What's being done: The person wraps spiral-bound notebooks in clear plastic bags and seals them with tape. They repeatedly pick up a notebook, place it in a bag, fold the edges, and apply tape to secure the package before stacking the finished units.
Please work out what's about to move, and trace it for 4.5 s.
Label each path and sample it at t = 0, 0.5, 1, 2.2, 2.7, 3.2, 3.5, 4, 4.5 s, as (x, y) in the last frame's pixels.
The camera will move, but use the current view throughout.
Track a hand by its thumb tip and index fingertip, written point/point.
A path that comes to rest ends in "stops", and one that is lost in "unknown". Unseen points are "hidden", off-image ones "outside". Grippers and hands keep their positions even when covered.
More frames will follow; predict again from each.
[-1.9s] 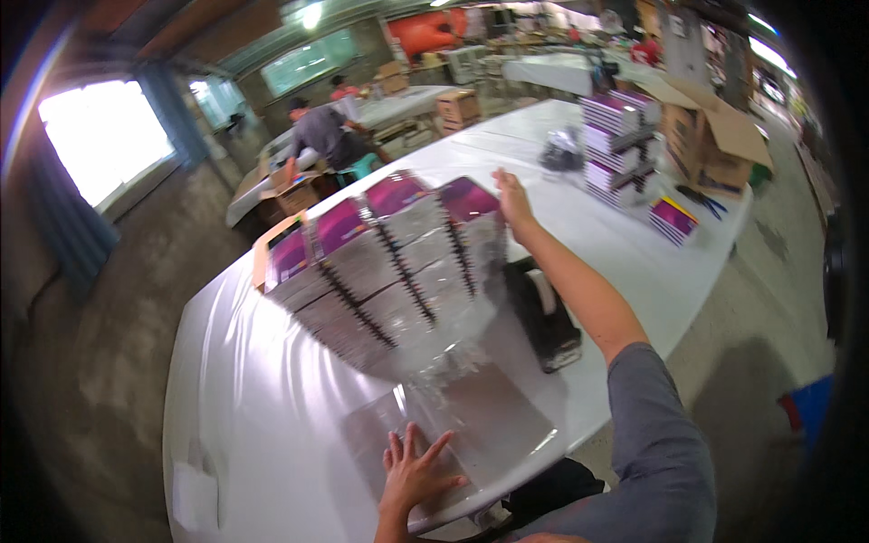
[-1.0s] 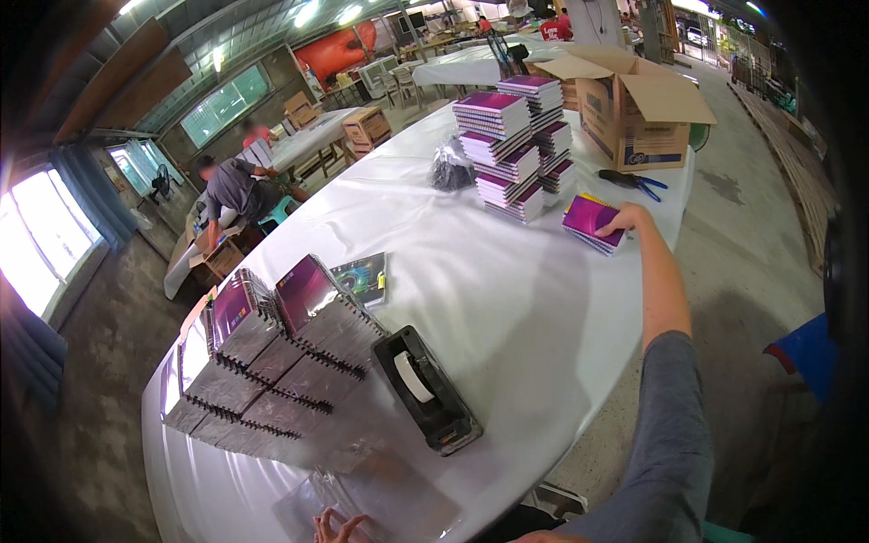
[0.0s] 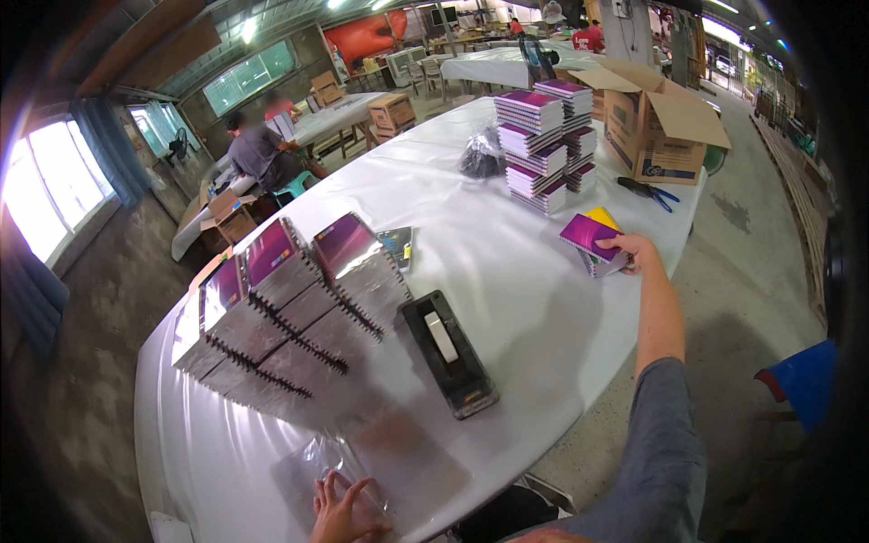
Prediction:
stack of spiral notebooks with purple and blue covers: (595, 242) (522, 353) (322, 525) (350, 490) (351, 478) stops
left hand: (384, 527)/(363, 482) (420, 504)/(416, 500) (368, 523)/(307, 500) (369, 488)/(343, 467) (356, 501)/(321, 492) (359, 499)/(326, 493) (342, 503)/(312, 489) (318, 500)/(318, 499) (310, 502)/(303, 503)
right hand: (599, 246)/(609, 245) (553, 365)/(547, 324) (403, 533)/(354, 455) (379, 492)/(365, 448) (365, 468)/(373, 457) stops

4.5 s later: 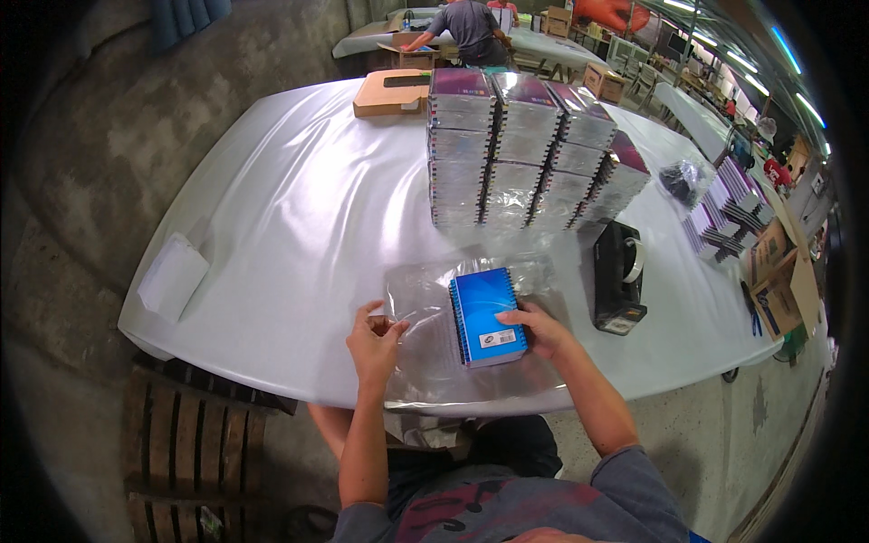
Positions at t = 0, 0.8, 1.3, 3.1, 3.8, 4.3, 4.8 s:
clear plastic wrapping sheet: (472, 333) (478, 332) (482, 332) (489, 334) (489, 334) (501, 334) (503, 332)
left hand: (403, 316)/(391, 314) (417, 328)/(411, 282) (467, 345)/(446, 273) (498, 429)/(520, 415) (481, 343)/(475, 310) stops
right hand: (499, 316)/(491, 309) (498, 317)/(492, 310) (496, 314)/(491, 309) (487, 317)/(513, 290) (534, 368)/(556, 345) (545, 361)/(570, 333) (564, 311)/(566, 316)

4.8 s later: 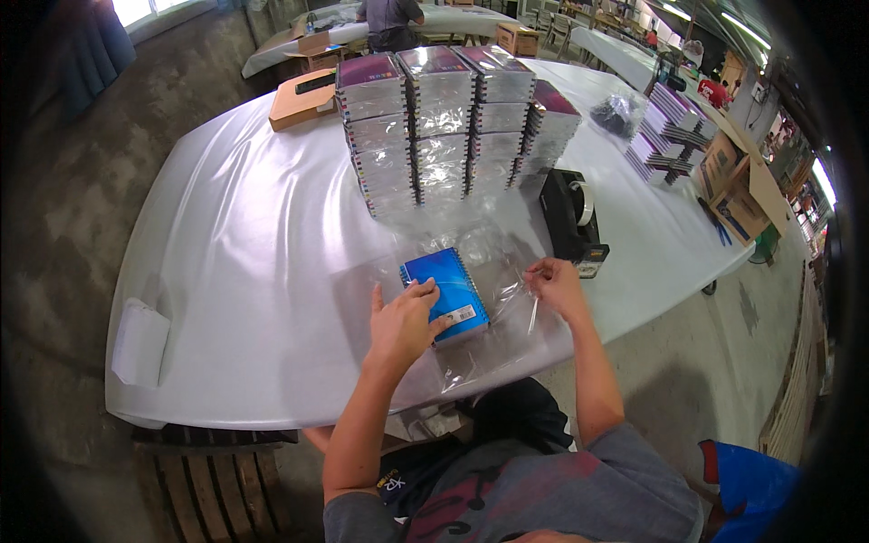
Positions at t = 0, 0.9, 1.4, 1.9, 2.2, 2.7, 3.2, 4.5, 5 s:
clear plastic wrapping sheet: (468, 307) (465, 306) (448, 306) (442, 301) (442, 288) (431, 302) (431, 302) (446, 307) (445, 306)
strip of clear tape: hidden hidden hidden hidden hidden hidden hidden (593, 235) (596, 266)
left hand: (448, 322)/(434, 292) (447, 322)/(435, 292) (452, 317)/(459, 265) (456, 320)/(454, 272) (460, 322)/(458, 277) (456, 320)/(425, 274) (474, 321)/(444, 272) (437, 309)/(427, 273) (435, 310)/(426, 275)
right hand: (526, 270)/(529, 274) (519, 283)/(527, 280) (461, 299)/(454, 289) (468, 243)/(469, 212) (441, 219)/(430, 195) (468, 293)/(455, 283) (457, 301)/(449, 291) (593, 235)/(591, 243) (602, 263)/(600, 267)

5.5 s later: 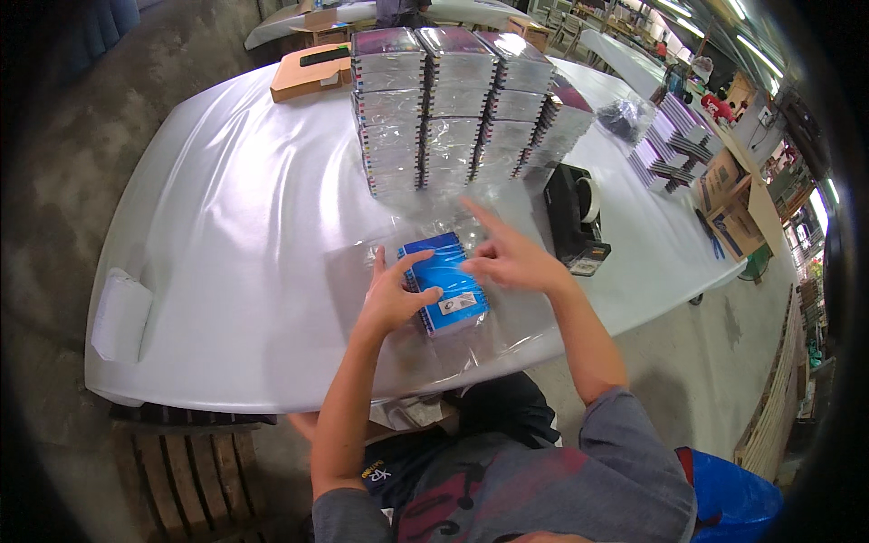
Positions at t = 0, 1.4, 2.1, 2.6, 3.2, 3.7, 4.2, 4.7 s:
stack of spiral notebooks with purple and blue covers: (441, 284) (462, 298) stops
clear plastic wrapping sheet: (444, 293) (462, 298) (466, 300) (460, 288) (469, 304) stops
strip of clear tape: hidden hidden hidden hidden hidden (588, 233) (590, 260) (510, 267)
left hand: (435, 295)/(425, 254) (468, 337)/(425, 299) (456, 358)/(485, 317) (442, 237)/(456, 228) (470, 347)/(465, 290) (471, 360)/(465, 293) (466, 359)/(464, 291) (443, 376)/(476, 308)
right hand: (468, 273)/(467, 203) (477, 336)/(496, 256) (495, 335)/(475, 301) (493, 334)/(474, 304) (520, 331)/(521, 279) (594, 238)/(589, 241) (595, 262)/(593, 260) (522, 268)/(509, 206)

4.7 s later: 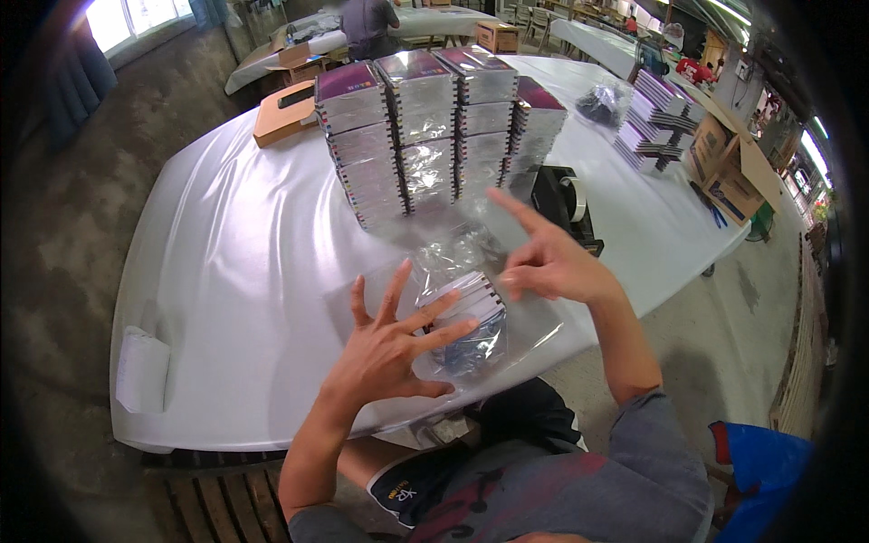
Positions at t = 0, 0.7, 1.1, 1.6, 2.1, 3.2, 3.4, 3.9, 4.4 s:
strip of clear tape: (500, 282) (482, 295) hidden hidden hidden hidden hidden hidden hidden
strip of clear tape: hidden hidden hidden hidden hidden hidden (587, 228) (597, 236) (611, 267)
left hand: (450, 395)/(473, 327) (465, 343)/(474, 329) (462, 316)/(428, 279) (443, 295)/(433, 284) (437, 263)/(423, 248) (458, 346)/(472, 319) stops
right hand: (511, 282)/(492, 222) (520, 327)/(486, 287) (478, 312)/(473, 301) (459, 295)/(454, 275) (458, 296)/(451, 284) (587, 243)/(588, 227) (589, 227)/(586, 235) (612, 238)/(599, 238) (617, 273)/(615, 270)

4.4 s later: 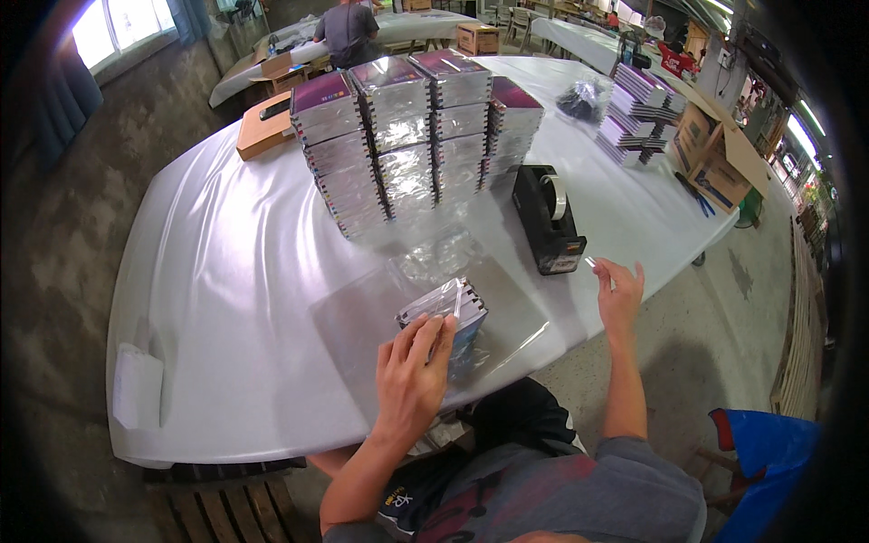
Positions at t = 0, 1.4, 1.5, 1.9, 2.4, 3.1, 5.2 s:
stack of spiral notebooks with purple and blue covers: (444, 318) (451, 316) (451, 318) (437, 298) (418, 335) stops
clear plastic wrapping sheet: (445, 320) (451, 316) (451, 318) (446, 292) (418, 338) (421, 341) (426, 342)
strip of clear tape: (592, 262) (478, 344) hidden hidden hidden hidden hidden
left hand: (437, 349)/(450, 321) (460, 346)/(442, 291) (470, 328)/(450, 267) (423, 332)/(355, 270) (436, 368)/(385, 312) (417, 406)/(378, 352) (394, 405)/(437, 347)
right hand: (599, 268)/(597, 265) (454, 341)/(460, 349) (449, 353)/(460, 360) (479, 334)/(449, 304) (450, 360)/(432, 286) (474, 375)/(461, 309) (592, 261)/(590, 252)

